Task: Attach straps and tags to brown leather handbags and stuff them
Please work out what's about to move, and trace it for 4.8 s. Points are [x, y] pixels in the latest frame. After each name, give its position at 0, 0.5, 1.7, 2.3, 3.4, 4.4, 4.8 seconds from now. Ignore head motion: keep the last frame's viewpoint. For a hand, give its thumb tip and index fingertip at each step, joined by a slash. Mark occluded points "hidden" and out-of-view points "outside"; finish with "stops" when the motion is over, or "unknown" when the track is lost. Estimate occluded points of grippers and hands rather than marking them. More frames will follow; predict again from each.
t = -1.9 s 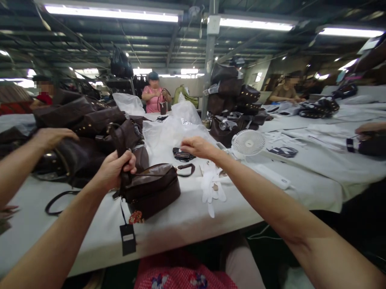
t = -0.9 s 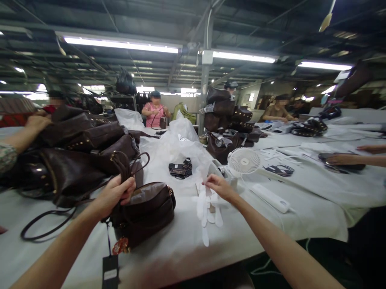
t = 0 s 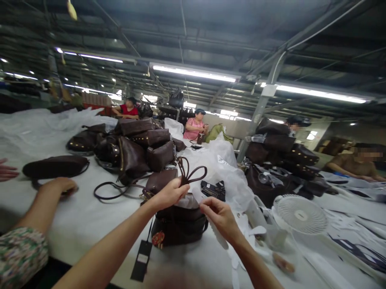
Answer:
brown leather handbag with tag and charm: [180, 220] [180, 227] [189, 224] stops
folded brown leather strap: [186, 174] [203, 189] [197, 178] [198, 179] [185, 194] [187, 197] [186, 197]
white paper strip: [217, 233] [199, 221] [198, 202] [188, 192] [191, 194] [192, 196] [192, 197]
left hand: [191, 187]/[186, 192] [189, 197]/[196, 180] [190, 181]/[184, 190] [190, 181]/[189, 188] [188, 191]/[190, 188] [189, 193]/[191, 193] [188, 193]/[189, 195]
right hand: [201, 204]/[201, 209] [187, 200]/[190, 194] [187, 178]/[188, 181] [192, 190]/[193, 186] [190, 195]/[195, 189] [190, 193]/[193, 190] [191, 191]/[195, 192]

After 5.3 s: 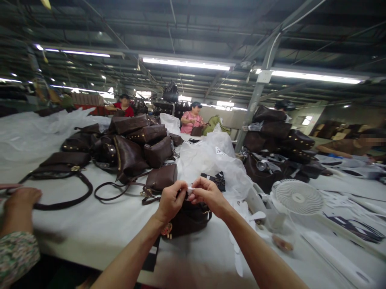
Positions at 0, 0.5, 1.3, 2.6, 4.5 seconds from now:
brown leather handbag with tag and charm: [189, 217] [189, 217] [189, 217] [192, 213] [207, 206]
folded brown leather strap: [186, 193] [189, 188] [190, 172] [199, 194] [186, 188]
left hand: [186, 188]/[187, 192] [189, 187]/[191, 192] [187, 185]/[188, 170] [189, 202]/[193, 175] [201, 214]/[195, 216]
right hand: [190, 190]/[193, 188] [192, 177]/[193, 179] [195, 174]/[197, 179] [199, 225]/[198, 223] [193, 191]/[198, 194]

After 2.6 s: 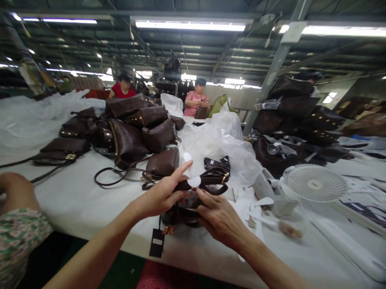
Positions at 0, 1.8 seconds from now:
brown leather handbag with tag and charm: [188, 209] [203, 196]
folded brown leather strap: [199, 182] [184, 175]
white paper strip: [194, 182] [192, 170]
left hand: [186, 193]/[192, 162] [202, 203]/[195, 204]
right hand: [199, 214]/[198, 212] [192, 179]/[198, 182]

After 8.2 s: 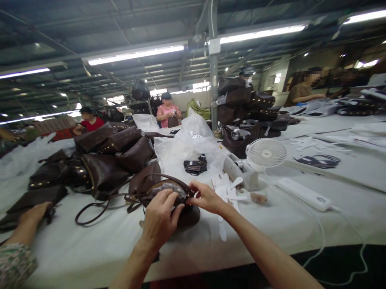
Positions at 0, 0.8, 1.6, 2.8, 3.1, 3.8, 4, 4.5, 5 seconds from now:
brown leather handbag with tag and charm: [176, 207] [180, 213] [172, 210] [182, 216] [186, 219] [192, 214] [190, 214] [179, 222] [179, 221]
left hand: [176, 201]/[177, 195] [183, 207]/[186, 203] [182, 200]/[181, 207] [172, 191]/[173, 197] [163, 189]/[165, 197] [167, 215]/[170, 201] [172, 215]/[173, 202] [167, 219]/[174, 206] [167, 212]/[170, 213]
right hand: [188, 203]/[189, 195] [195, 202]/[190, 201] [188, 208]/[184, 202] [197, 205]/[189, 194] [209, 206]/[201, 189] [214, 191]/[206, 180] [209, 191]/[207, 178] [178, 206]/[175, 209] [179, 206]/[177, 202]

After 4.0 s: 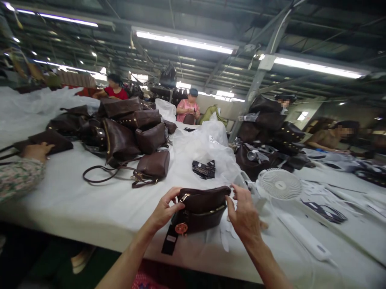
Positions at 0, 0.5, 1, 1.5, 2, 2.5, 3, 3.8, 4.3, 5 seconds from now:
brown leather handbag with tag and charm: [202, 210] [194, 213] [197, 212] [199, 211] [204, 209] stops
left hand: [185, 204]/[188, 192] [181, 205]/[190, 196] [188, 200]/[188, 202] [186, 200]/[183, 203] [194, 197]/[195, 202] [189, 187]/[187, 190] [188, 202]/[191, 193] [193, 194]/[191, 194] [206, 190]/[212, 182] [196, 197]/[194, 202]
right hand: [227, 196]/[228, 183] [198, 198]/[194, 200] [200, 198]/[199, 194] [202, 195]/[199, 198] [213, 194]/[211, 201] [213, 195]/[210, 201] [211, 198]/[207, 198] [197, 196]/[193, 194] [200, 197]/[198, 203] [205, 195]/[203, 200]

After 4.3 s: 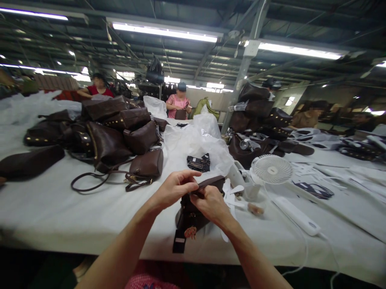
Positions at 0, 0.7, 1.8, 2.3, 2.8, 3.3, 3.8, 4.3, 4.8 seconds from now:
left hand: [197, 188]/[203, 179] [189, 195]/[188, 200] [188, 195]/[193, 197] [188, 198]/[192, 201] [185, 197]/[185, 202] [185, 200]/[185, 206] [186, 201]/[188, 203] [184, 200]/[189, 200] [195, 209]/[189, 202]
right hand: [193, 195]/[192, 202] [199, 192]/[197, 197] [198, 207]/[193, 200] [203, 197]/[199, 193] [204, 187]/[199, 189] [197, 188]/[201, 190] [193, 192]/[199, 194] [195, 186]/[202, 188] [193, 195]/[200, 197]

